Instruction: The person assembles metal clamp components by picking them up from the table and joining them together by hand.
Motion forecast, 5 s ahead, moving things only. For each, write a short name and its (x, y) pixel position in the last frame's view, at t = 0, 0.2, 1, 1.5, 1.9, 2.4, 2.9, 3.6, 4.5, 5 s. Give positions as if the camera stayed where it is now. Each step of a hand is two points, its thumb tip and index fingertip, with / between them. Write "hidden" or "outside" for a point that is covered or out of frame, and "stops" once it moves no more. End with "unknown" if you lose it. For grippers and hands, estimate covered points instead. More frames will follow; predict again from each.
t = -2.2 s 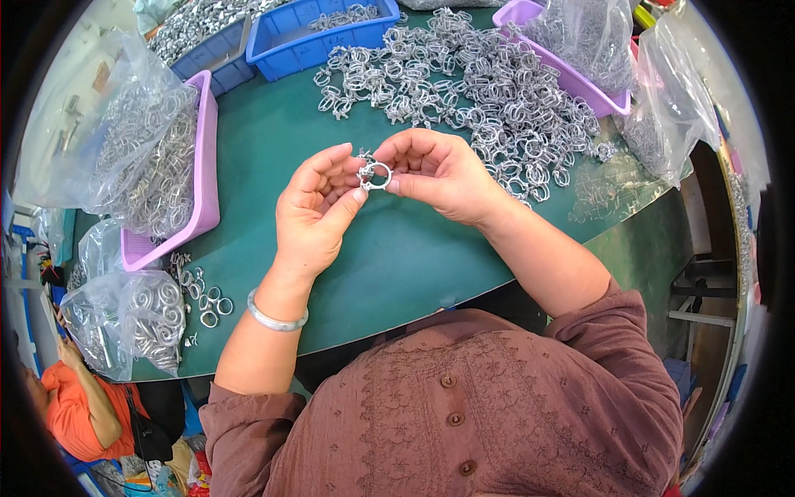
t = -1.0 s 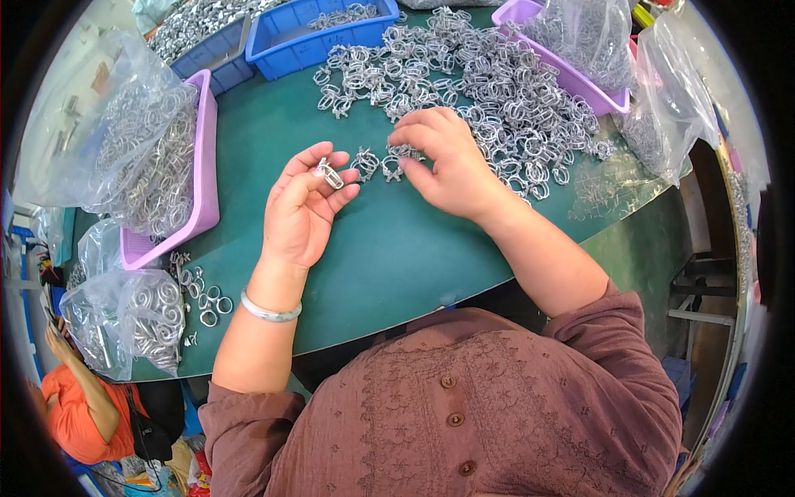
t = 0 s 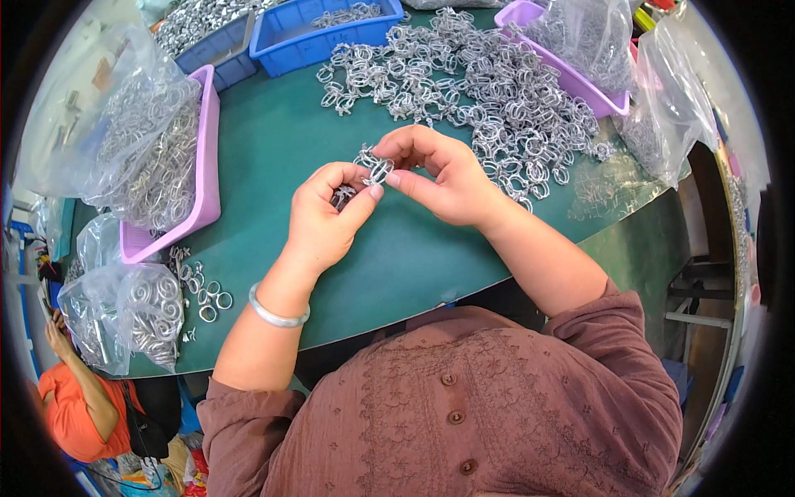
left hand: (374, 188)/(371, 182) (372, 191)/(363, 176) (364, 190)/(360, 166) (369, 191)/(362, 166) (368, 191)/(362, 165) (368, 192)/(362, 167) (372, 188)/(364, 170) (370, 188)/(361, 188) stops

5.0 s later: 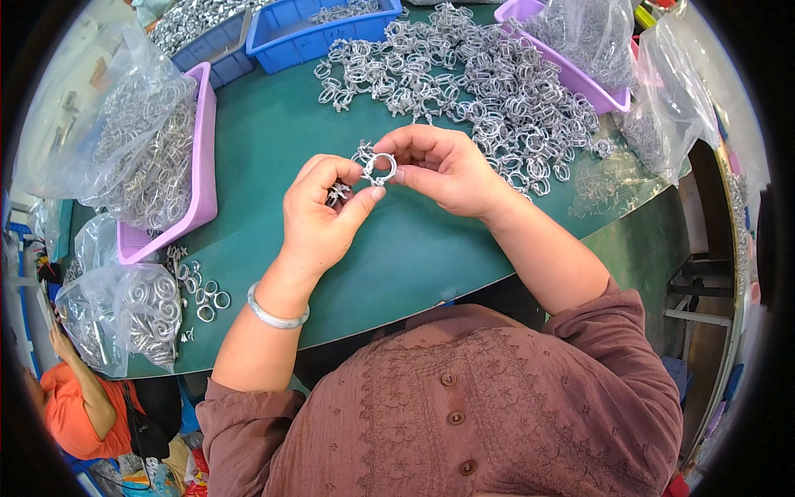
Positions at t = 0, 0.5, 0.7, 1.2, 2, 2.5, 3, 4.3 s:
left hand: (373, 191)/(359, 182) (373, 185)/(368, 179) (371, 185)/(368, 176) (367, 183)/(367, 176) (367, 184)/(366, 172) (370, 184)/(365, 171) (368, 183)/(366, 169) (357, 173)/(374, 186)

